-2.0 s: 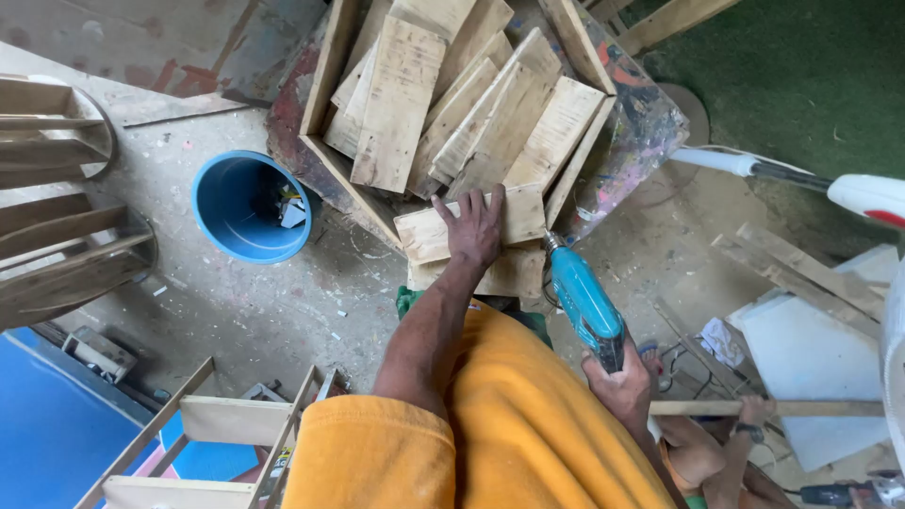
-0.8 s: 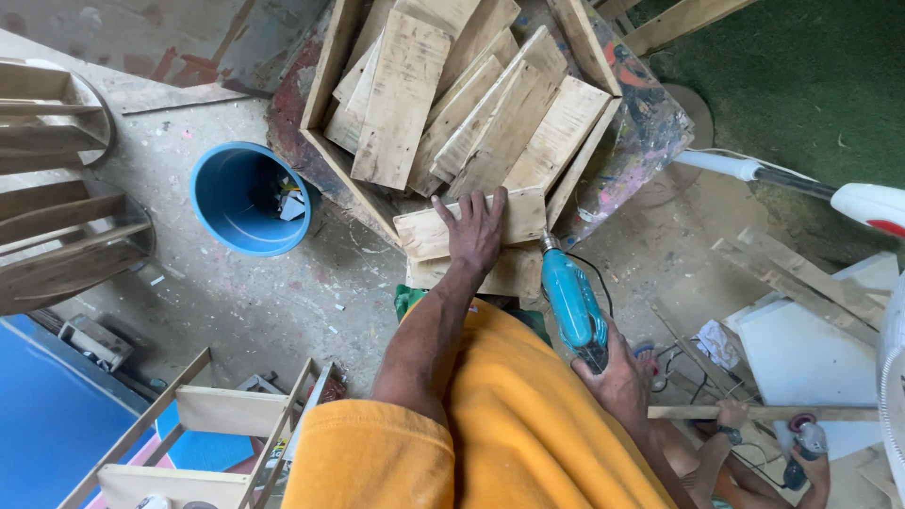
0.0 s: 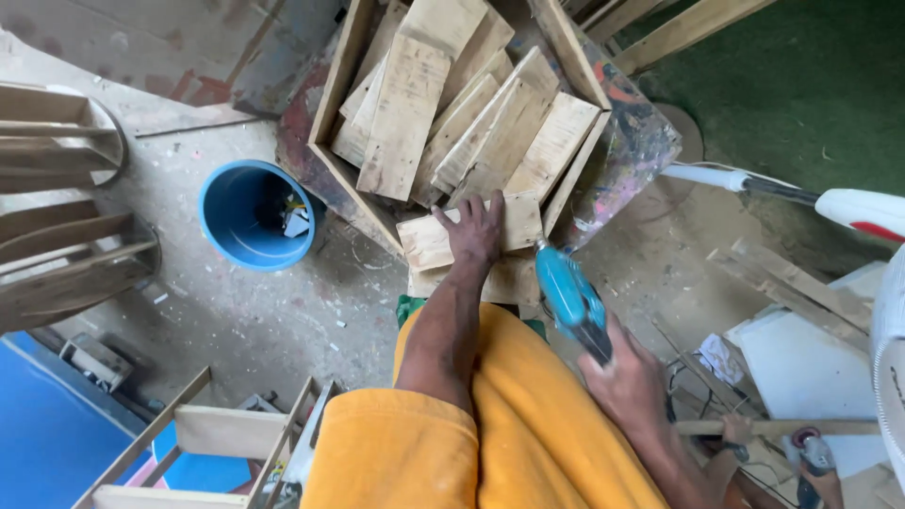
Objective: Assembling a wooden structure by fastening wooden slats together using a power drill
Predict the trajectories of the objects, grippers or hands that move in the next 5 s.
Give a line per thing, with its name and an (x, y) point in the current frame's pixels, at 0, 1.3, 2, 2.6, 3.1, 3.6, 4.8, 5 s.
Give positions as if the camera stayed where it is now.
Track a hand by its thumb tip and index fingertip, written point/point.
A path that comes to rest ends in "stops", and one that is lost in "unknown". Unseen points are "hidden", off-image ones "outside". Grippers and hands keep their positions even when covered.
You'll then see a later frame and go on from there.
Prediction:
teal power drill: (571, 297) (605, 344) (600, 301) (593, 273) (589, 273) (571, 276) (562, 261) (576, 292)
pale wooden slat with small knots: (470, 232) (471, 261) (477, 242) stops
left hand: (484, 236)/(495, 195) (492, 282)/(493, 229) (493, 241)/(501, 197) (496, 228)/(499, 199) (495, 227)/(500, 201) (486, 237)/(498, 207) stops
right hand: (591, 355)/(601, 305) (607, 394)/(622, 386) (605, 354)/(617, 341) (592, 324)/(607, 316) (591, 324)/(609, 309) (579, 340)/(605, 295) (578, 318)/(589, 263) (603, 358)/(619, 306)

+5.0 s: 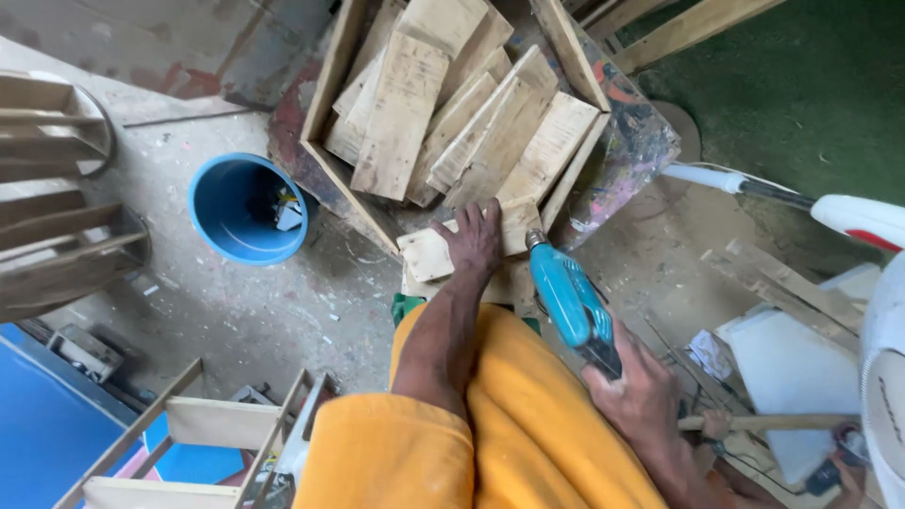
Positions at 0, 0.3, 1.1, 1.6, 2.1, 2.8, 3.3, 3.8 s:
teal power drill: (570, 300) (601, 314) (601, 302) (588, 298) (584, 301) (575, 300) (568, 295) (566, 278)
right hand: (595, 366)/(613, 315) (603, 366)/(613, 361) (599, 353)/(609, 348) (593, 350)/(608, 343) (586, 353)/(603, 343) (591, 354)/(601, 300) (587, 351)/(599, 299) (582, 331)/(596, 287)

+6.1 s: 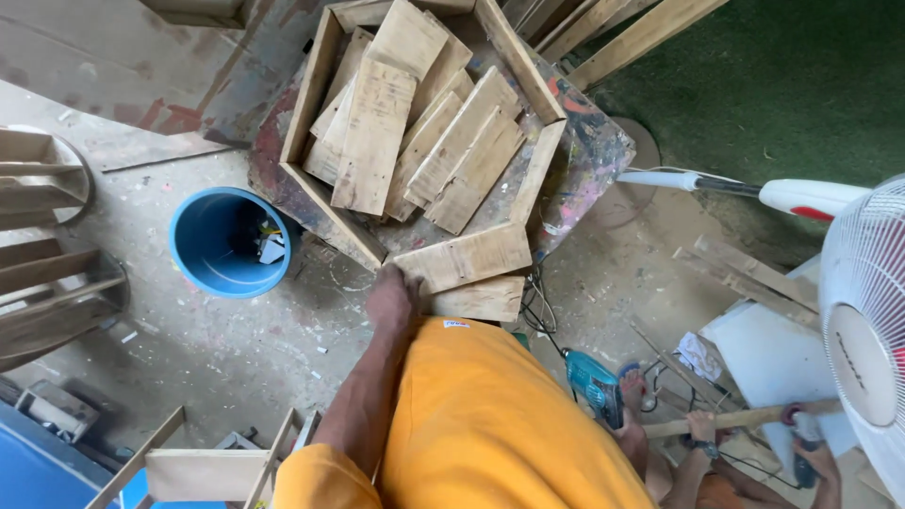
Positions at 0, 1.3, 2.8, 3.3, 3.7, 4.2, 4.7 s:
teal power drill: (594, 385) (556, 271) (568, 298) (554, 296) (536, 288) (564, 340) (619, 354)
wooden slat with faint print: (461, 259) (445, 252) (448, 256) (447, 255) (446, 255) (427, 251) (444, 252)
left hand: (423, 279)/(402, 282) (466, 243)/(469, 211) (483, 267)/(468, 211) (474, 254)/(469, 211) (475, 243)/(470, 211) (465, 245)/(440, 202) (412, 257)/(405, 248)
right hand: (599, 484)/(618, 455) (563, 321)/(577, 305) (575, 347)/(583, 352) (571, 347)/(588, 304) (551, 336)/(557, 296) (601, 400)/(611, 357) (628, 407)/(638, 406)

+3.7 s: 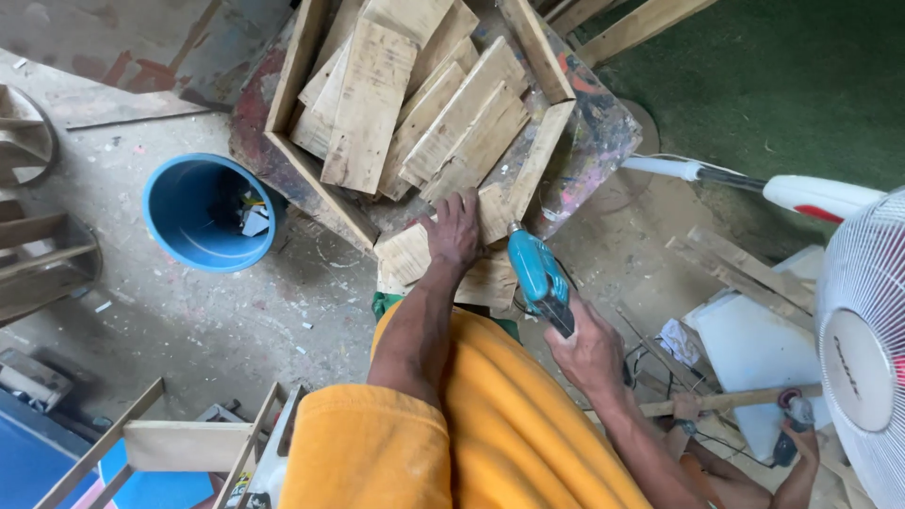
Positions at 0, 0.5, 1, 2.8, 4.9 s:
teal power drill: (539, 277) (567, 334) (618, 348) hidden (557, 410)
wooden slat with faint print: (444, 236) (424, 230) (441, 232) (456, 276) (449, 271)
wooden slat with a light edge stripe: (462, 112) (462, 112) (462, 112) (462, 112) (491, 134)
left hand: (475, 225)/(471, 191) (464, 226)/(440, 179) (408, 236)/(400, 225) (442, 295)/(452, 271) (478, 192)/(458, 160)
right hand: (551, 328)/(560, 286) (601, 397)/(615, 355) (624, 401)/(633, 400) unknown

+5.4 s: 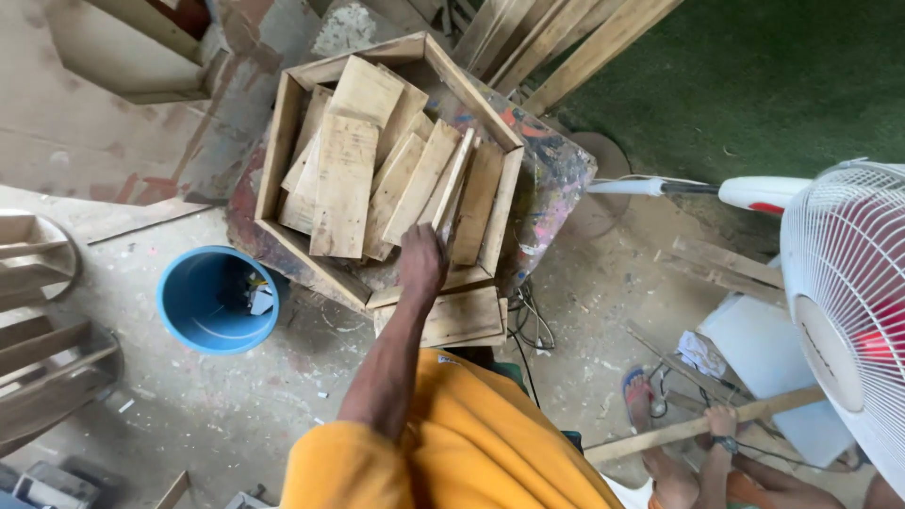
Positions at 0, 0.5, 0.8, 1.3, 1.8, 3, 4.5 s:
teal power drill: (571, 441) (580, 424) (593, 390) (572, 334) (565, 306) (544, 304) (544, 277)
wooden slat with a light edge stripe: (451, 191) (436, 268) (435, 269) (441, 274) (438, 272) (438, 275) (431, 270)
left hand: (436, 242)/(432, 242) (428, 308)/(423, 285) (431, 281)/(435, 236) (440, 279)/(439, 236) (444, 284)/(437, 232) (439, 278)/(443, 240) (432, 271)/(438, 240)
right hand: outside/(716, 480) (588, 482)/(597, 479) (596, 430)/(623, 406) (581, 382)/(573, 368) (568, 351)/(562, 344) (561, 348)/(571, 337) (552, 332)/(565, 328)

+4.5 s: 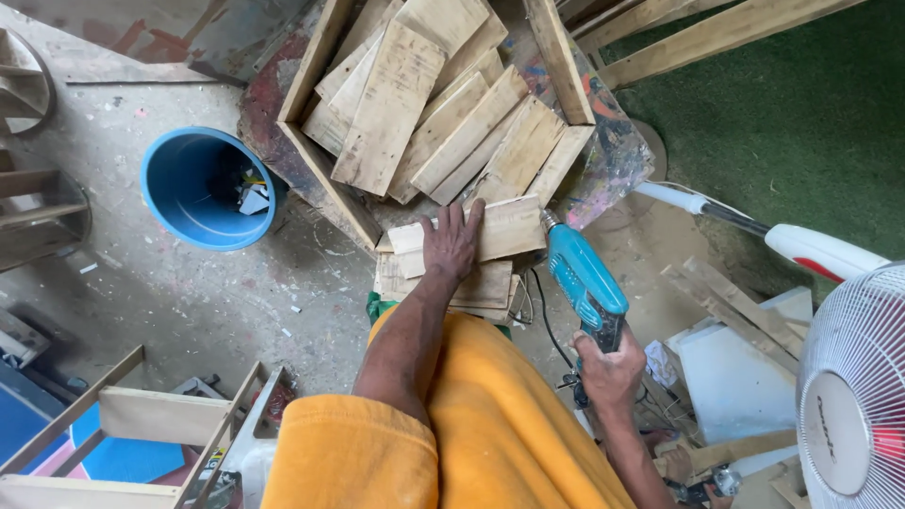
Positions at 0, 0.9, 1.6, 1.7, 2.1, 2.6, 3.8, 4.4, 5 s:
teal power drill: (585, 279) (581, 280) (589, 277) (583, 276) (573, 276) (574, 265) (613, 326) (601, 308) (584, 311)
left hand: (464, 235)/(479, 204) (463, 244)/(478, 202) (462, 235)/(479, 204) (462, 235)/(479, 204) (463, 235)/(479, 204) (464, 237)/(481, 205) (474, 255)/(488, 203) (473, 247)/(489, 201) (470, 247)/(489, 207)
right hand: (577, 336)/(590, 335) (581, 336)/(592, 340) (603, 327)/(617, 279) (599, 326)/(611, 279) (586, 329)/(602, 281) (584, 314)/(599, 273) (602, 376)/(600, 374) (594, 357)/(592, 356) (586, 366)/(599, 365)

